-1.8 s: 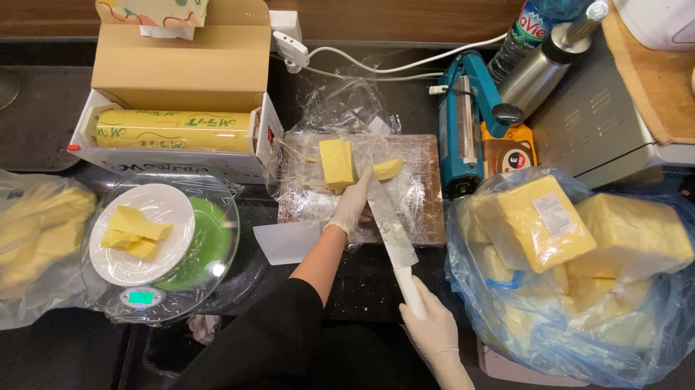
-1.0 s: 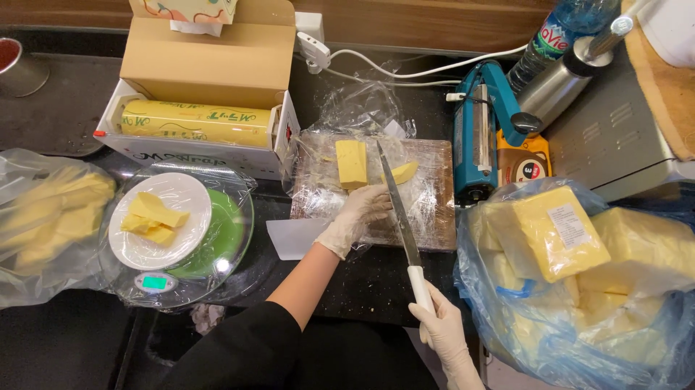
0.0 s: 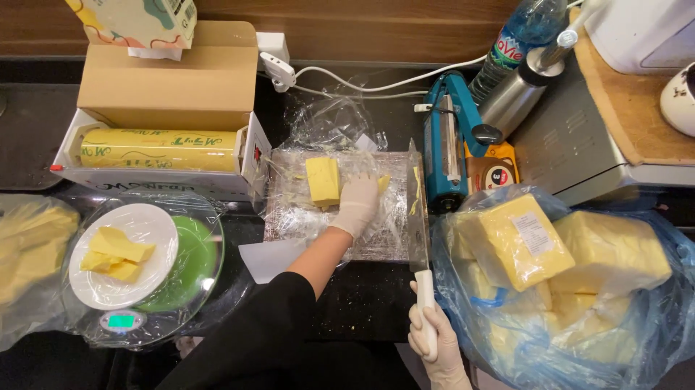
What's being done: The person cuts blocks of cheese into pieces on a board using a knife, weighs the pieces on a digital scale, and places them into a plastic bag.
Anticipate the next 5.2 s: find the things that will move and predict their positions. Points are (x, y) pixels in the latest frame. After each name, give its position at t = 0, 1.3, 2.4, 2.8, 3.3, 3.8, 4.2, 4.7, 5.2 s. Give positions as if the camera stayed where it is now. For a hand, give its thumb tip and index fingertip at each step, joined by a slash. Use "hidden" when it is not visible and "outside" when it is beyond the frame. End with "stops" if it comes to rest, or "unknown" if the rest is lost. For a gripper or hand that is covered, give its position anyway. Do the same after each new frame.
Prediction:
long knife with white handle: (420, 247) (376, 211) (343, 222) stops
thin yellow cheese slice: (382, 183) (60, 228) (104, 228) (109, 234) (115, 235) (121, 225) (64, 186) (86, 211) (122, 226)
left hand: (367, 193)/(371, 175) (51, 241)/(75, 221) (94, 228)/(97, 204) (92, 223)/(98, 206) (69, 217)/(79, 202) (126, 241)/(129, 219) (69, 203)/(71, 167) (86, 229)/(93, 188) (93, 227)/(96, 220)
right hand: (423, 307)/(409, 284) (361, 260)/(385, 246) (91, 242)/(122, 225) (96, 245)/(123, 228) (118, 241)/(129, 228) (112, 225)/(124, 216) (80, 198)/(97, 188) (82, 233)/(108, 215) (145, 240)/(149, 226)

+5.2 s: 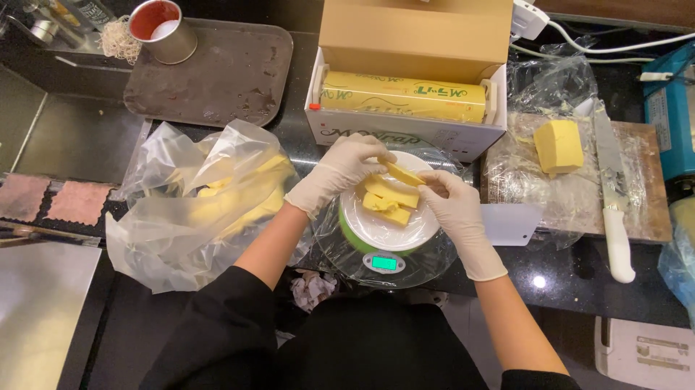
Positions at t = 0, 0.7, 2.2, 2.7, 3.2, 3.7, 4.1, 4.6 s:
thin yellow cheese slice: (402, 172) (395, 183) (395, 185) (395, 185) (395, 185) (395, 185) (395, 185) hidden
clear cling film sheet: (389, 227) (389, 227) (389, 227) (389, 227) (389, 227) (386, 236) (391, 222) (398, 181)
left hand: (386, 170)/(391, 164) (375, 166)/(383, 175) (317, 201)/(331, 194) (354, 193)/(338, 146) (319, 246)/(298, 230) (319, 273)/(305, 291) (302, 216)/(314, 232) (323, 147)/(341, 146)
right hand: (413, 189)/(419, 175) (419, 196)/(415, 189) (548, 245)/(540, 229) (569, 256)/(590, 233) (438, 290)/(444, 261) (440, 321)/(443, 331) (486, 242)/(479, 260) (473, 163)/(468, 168)

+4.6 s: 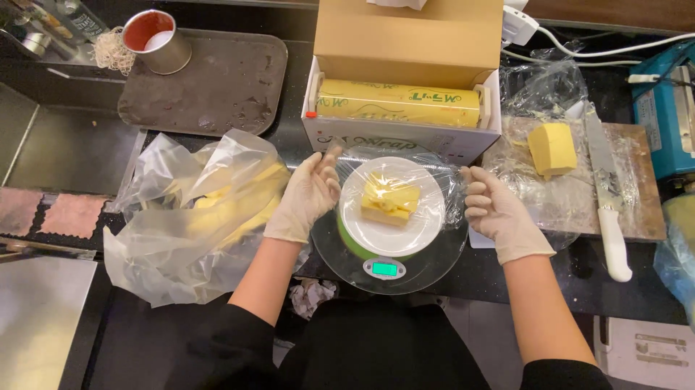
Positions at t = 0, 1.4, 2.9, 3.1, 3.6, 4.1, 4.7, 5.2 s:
stack of yellow cheese pieces: (390, 200) (390, 200) (390, 200) (390, 200) (393, 204) (391, 202) (368, 203) (376, 201)
clear cling film sheet: (395, 186) (392, 191) (389, 208) (388, 208) (393, 207) (393, 205) (356, 202) (354, 205)
left hand: (321, 154)/(338, 153) (333, 147)/(328, 141) (301, 227)/(305, 232) (289, 249)/(291, 244) (390, 215)/(387, 208) (398, 229)/(406, 214) (322, 232)/(324, 211) (318, 243)/(290, 206)
right hand: (469, 167)/(465, 172) (454, 153)/(456, 153) (467, 244)/(465, 241) (504, 242)/(503, 233) (421, 215)/(445, 187) (451, 201)/(460, 201) (368, 184)/(373, 184) (378, 187)/(395, 159)

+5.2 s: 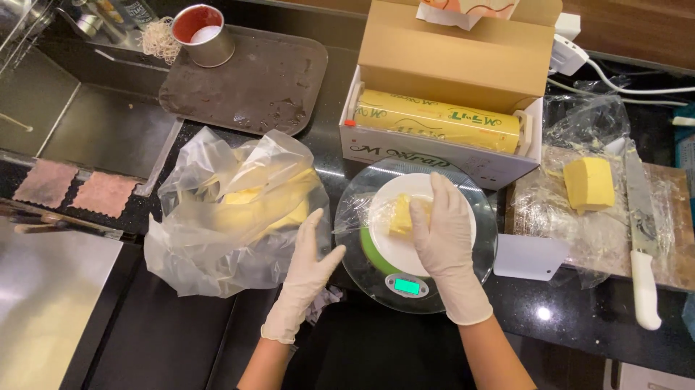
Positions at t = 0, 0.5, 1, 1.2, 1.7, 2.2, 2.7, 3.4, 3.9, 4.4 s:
stack of yellow cheese pieces: (408, 216) (402, 209) (400, 208) (398, 212) (420, 223) (429, 227) (398, 217) (405, 216) (406, 213) (431, 205)
clear cling film sheet: (386, 217) (387, 212) (382, 210) (383, 208) (421, 222) (434, 229) (398, 217) (407, 216) (408, 213) (435, 206)
left hand: (345, 251)/(321, 211) (359, 239)/(368, 178) (359, 200)/(375, 174) (373, 190)/(382, 169) (438, 202)/(431, 185) (422, 202)/(436, 178) (376, 217)/(384, 196) (387, 222)/(386, 202) (395, 222)/(383, 210) (409, 195)/(391, 184)
right hand: (414, 203)/(433, 176) (386, 217)/(411, 188) (387, 218)/(408, 189) (378, 225)/(407, 190) (416, 252)/(464, 202) (461, 238)/(471, 212) (386, 233)/(398, 195) (402, 244)/(406, 189) (403, 243)/(404, 186) (413, 223)/(414, 178)

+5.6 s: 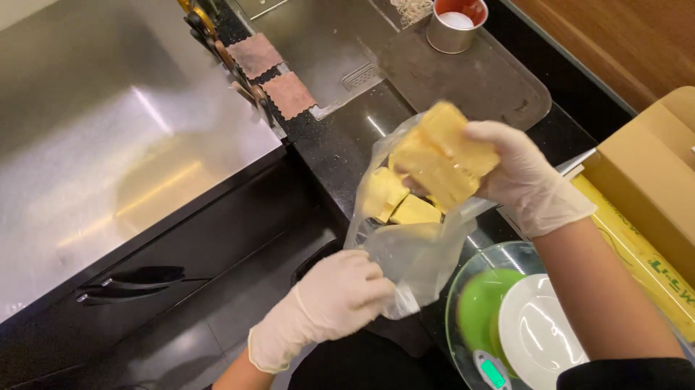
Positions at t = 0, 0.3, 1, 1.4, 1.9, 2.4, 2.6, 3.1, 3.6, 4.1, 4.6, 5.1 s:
stack of yellow cheese pieces: (443, 155) (410, 202) (420, 207) (444, 197) hidden hidden hidden hidden hidden hidden hidden hidden
clear cling film sheet: (443, 155) (410, 202) (420, 207) (444, 197) hidden hidden hidden hidden hidden hidden hidden hidden
clear plastic bag of cheese portions: (410, 222) (413, 219) (426, 232) (419, 185) (401, 175) stops
yellow cling film roll: (635, 255) (635, 255) (635, 255) (635, 255) (635, 255) (635, 255) (635, 255) (635, 255) (634, 246) (634, 241) (634, 239) (622, 236)
clear cling film sheet: hidden hidden hidden hidden hidden hidden hidden hidden hidden (640, 252) (640, 253) (627, 246)
left hand: (381, 294)/(381, 299) (374, 300)/(377, 301) (408, 285)/(406, 286) (417, 251)/(421, 249) outside outside outside (642, 233)/(611, 218) (599, 210)/(565, 198) (576, 192)/(572, 192) (613, 200)/(573, 184) (572, 188)/(569, 189)
right hand: (467, 127)/(422, 131) (415, 190)/(396, 194) (431, 199)/(428, 208) (450, 148)/(441, 146) outside outside outside outside outside outside (694, 306)/(686, 309) (690, 304)/outside

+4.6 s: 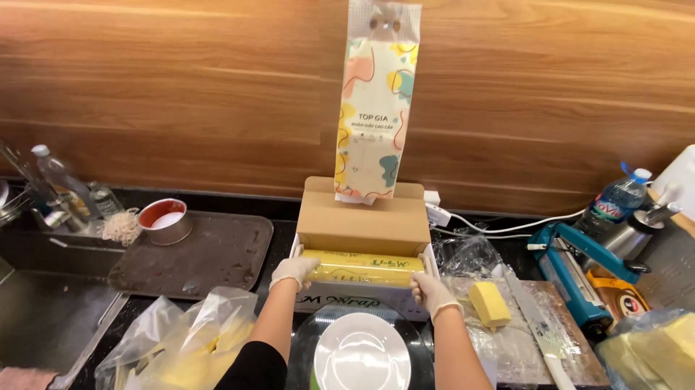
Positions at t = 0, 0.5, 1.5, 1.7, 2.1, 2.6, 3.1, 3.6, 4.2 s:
clear cling film sheet: (363, 275) (361, 275) (360, 231) (363, 223) (364, 232) (364, 207) (359, 225) (358, 369) outside
left hand: (317, 265)/(300, 271) (309, 270)/(311, 271) (293, 200)/(295, 208) (291, 189)/(294, 199) (286, 199)/(289, 209) (285, 164)/(289, 172) (266, 188)/(268, 205) outside outside
right hand: (410, 276)/(411, 280) (407, 277)/(413, 277) (439, 206)/(453, 222) (447, 192)/(462, 209) (463, 206)/(481, 227) (452, 164)/(469, 178) (464, 191)/(493, 221) outside outside

